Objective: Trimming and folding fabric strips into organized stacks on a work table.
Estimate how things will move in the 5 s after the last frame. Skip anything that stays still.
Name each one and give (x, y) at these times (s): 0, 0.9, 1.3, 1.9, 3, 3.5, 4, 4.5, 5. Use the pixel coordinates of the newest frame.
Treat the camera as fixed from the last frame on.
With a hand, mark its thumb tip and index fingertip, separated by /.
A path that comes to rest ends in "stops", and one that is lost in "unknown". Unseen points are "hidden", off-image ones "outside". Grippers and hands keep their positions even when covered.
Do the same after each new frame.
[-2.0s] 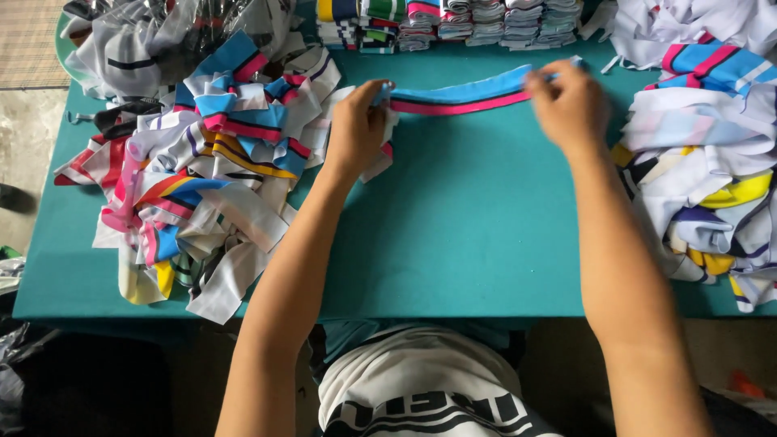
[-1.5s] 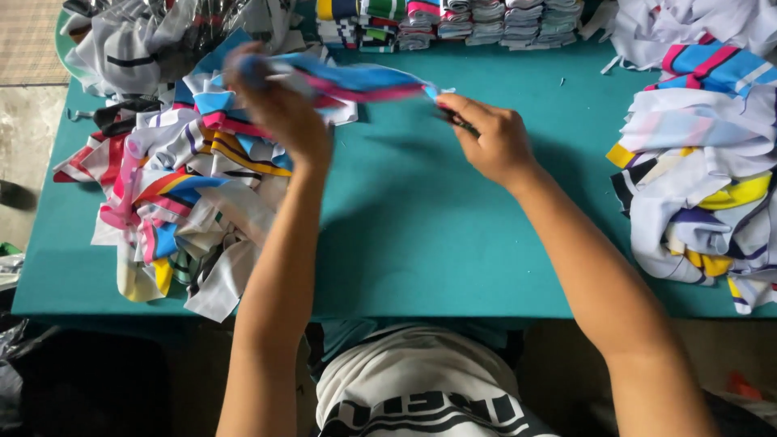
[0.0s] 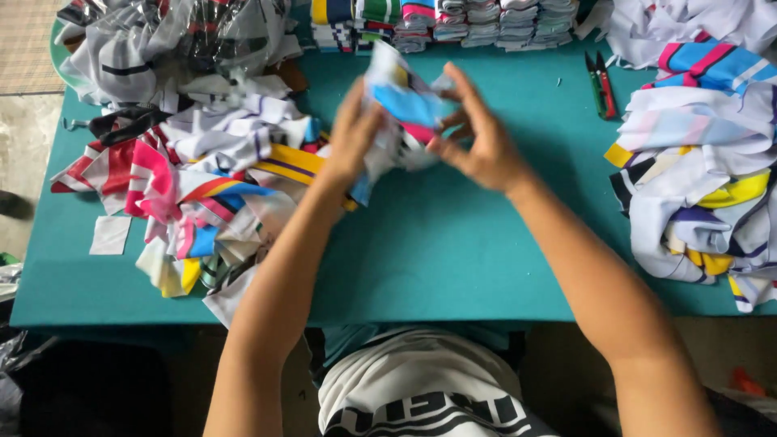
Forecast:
blue, pink and white fabric strip: (408, 109) (502, 89) (461, 117) (471, 101) (443, 111) (446, 120) (435, 124) (444, 139) (458, 118)
bunch of mixed fabric strips: (388, 127) (351, 106) (350, 94) (272, 107) stops
left hand: (381, 105)/(385, 83) (227, 107)/(233, 55) (393, 137)/(405, 102) (399, 111)/(384, 63) (384, 76)/(390, 69) (455, 122)/(445, 132) (424, 111)/(418, 92) (444, 110)/(430, 136) (458, 130)/(446, 128)
right hand: (430, 140)/(449, 73) (590, 80)/(599, 47) (482, 117)/(475, 102) (505, 84)/(496, 83) (501, 94)/(490, 100) (465, 116)/(471, 118) (454, 107)/(443, 110) (456, 104)/(460, 110) (477, 93)/(483, 91)

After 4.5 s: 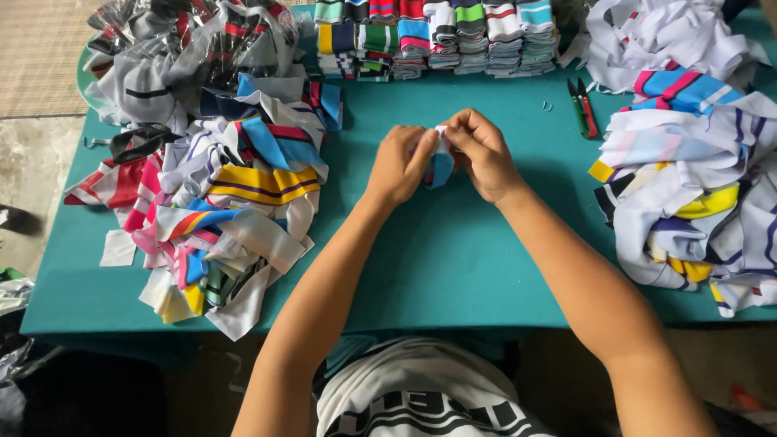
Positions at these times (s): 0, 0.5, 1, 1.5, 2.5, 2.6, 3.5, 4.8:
blue, pink and white fabric strip: (438, 158) (451, 139) (447, 122) (468, 116) (426, 213) (425, 215) (429, 209) (430, 207)
left hand: (438, 131)/(426, 155) (452, 149)/(440, 148) (460, 141)/(441, 123) (438, 131)/(445, 141) (436, 131)/(432, 142) (437, 145)/(428, 146) (450, 160)/(445, 133) (405, 130)/(413, 126)
right hand: (449, 126)/(454, 131) (469, 116)/(474, 114) (474, 113)/(467, 98) (494, 103)/(502, 68) (441, 127)/(443, 114) (439, 131)/(441, 117) (474, 112)/(466, 95) (469, 124)/(460, 100)

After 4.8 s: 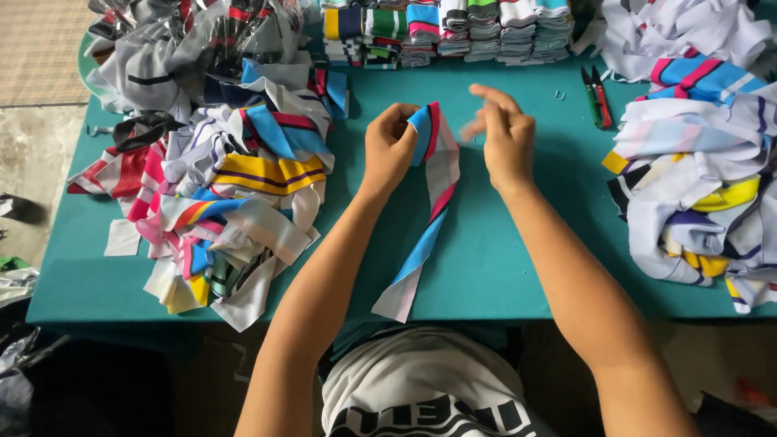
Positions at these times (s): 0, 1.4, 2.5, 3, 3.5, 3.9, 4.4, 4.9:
left hand: (416, 121)/(425, 117) (435, 119)/(436, 127) (431, 112)/(433, 132) (435, 113)/(436, 130) (437, 117)/(437, 128) (435, 118)/(434, 121) (450, 130)/(444, 122) (445, 127)/(443, 126)
right hand: (481, 115)/(473, 91) (449, 118)/(448, 129) (447, 120)/(441, 127) (447, 120)/(440, 129) (446, 121)/(440, 125) stops

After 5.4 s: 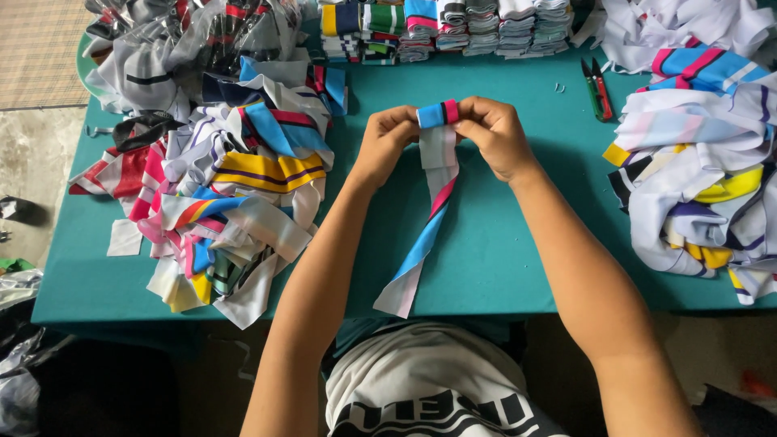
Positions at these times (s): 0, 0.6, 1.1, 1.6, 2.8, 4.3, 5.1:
left hand: (421, 125)/(433, 124) (444, 127)/(445, 120) (442, 124)/(437, 101) (443, 121)/(435, 132) (423, 124)/(433, 124) (437, 115)/(439, 122) (436, 116)/(434, 117)

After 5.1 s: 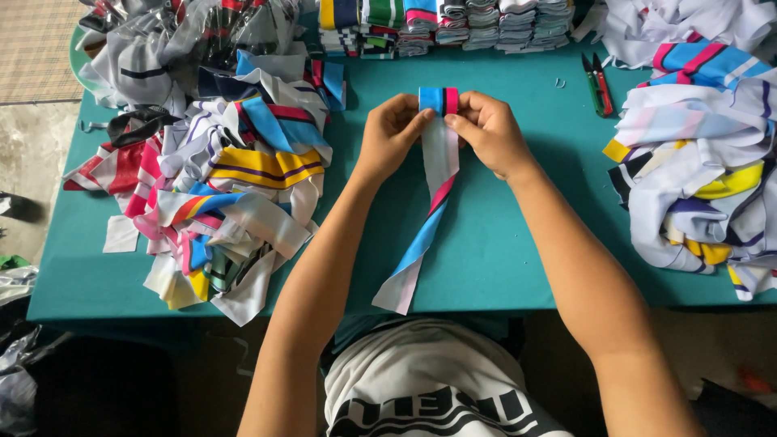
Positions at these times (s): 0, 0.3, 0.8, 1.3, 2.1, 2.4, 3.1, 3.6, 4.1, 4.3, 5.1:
blue, pink and white fabric strip: (441, 194) (441, 192) (439, 198) (436, 193) (476, 125) (475, 144) (457, 164) (459, 161) (458, 165) (457, 169) (451, 161)
left hand: (437, 111)/(434, 112) (440, 114)/(440, 112) (437, 109)/(441, 114) (441, 112)/(439, 96) (455, 165)/(461, 148) (428, 196)/(450, 179) (445, 120)/(442, 121) (437, 117)/(437, 112) (419, 116)/(432, 115) (433, 116)/(435, 119) (433, 117)/(429, 118)
right hand: (444, 114)/(442, 111) (450, 112)/(448, 103) (462, 105)/(448, 106) (445, 116)/(440, 111) (530, 67)/(528, 75) (525, 70)/(525, 76) (451, 102)/(451, 105) (444, 113)/(443, 104) (460, 115)/(446, 109) (455, 106)/(442, 114) (444, 107)/(445, 106)

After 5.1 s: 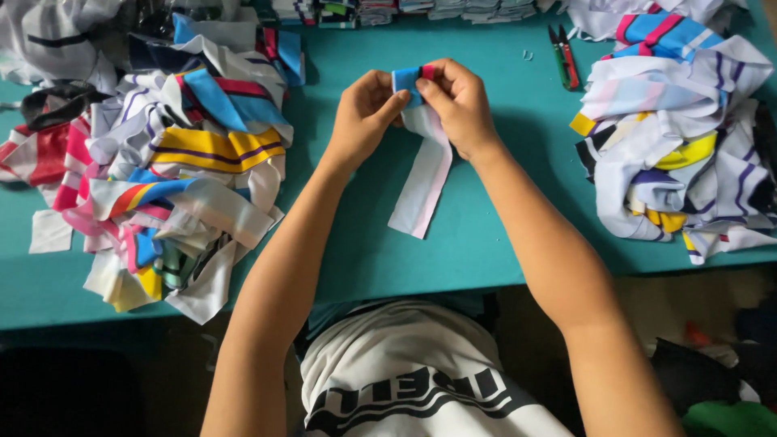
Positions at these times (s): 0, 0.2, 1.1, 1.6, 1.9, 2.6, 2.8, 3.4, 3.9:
blue, pink and white fabric strip: (427, 140) (419, 134) (415, 144) (411, 132) (407, 130) (407, 125) (407, 122) stops
left hand: (407, 93)/(403, 94) (400, 86)/(396, 89) (409, 95)/(407, 88) (403, 86)/(400, 96) (400, 84)/(399, 83) (380, 88)/(400, 90) (406, 90)/(404, 85) (405, 85)/(405, 96) (401, 81)/(383, 111)
right hand: (418, 82)/(419, 81) (415, 83)/(412, 80) (432, 86)/(415, 81) (415, 79)/(412, 85) (409, 88)/(404, 85) (423, 88)/(412, 85) (427, 82)/(410, 79) (422, 72)/(411, 82) (415, 76)/(415, 90)

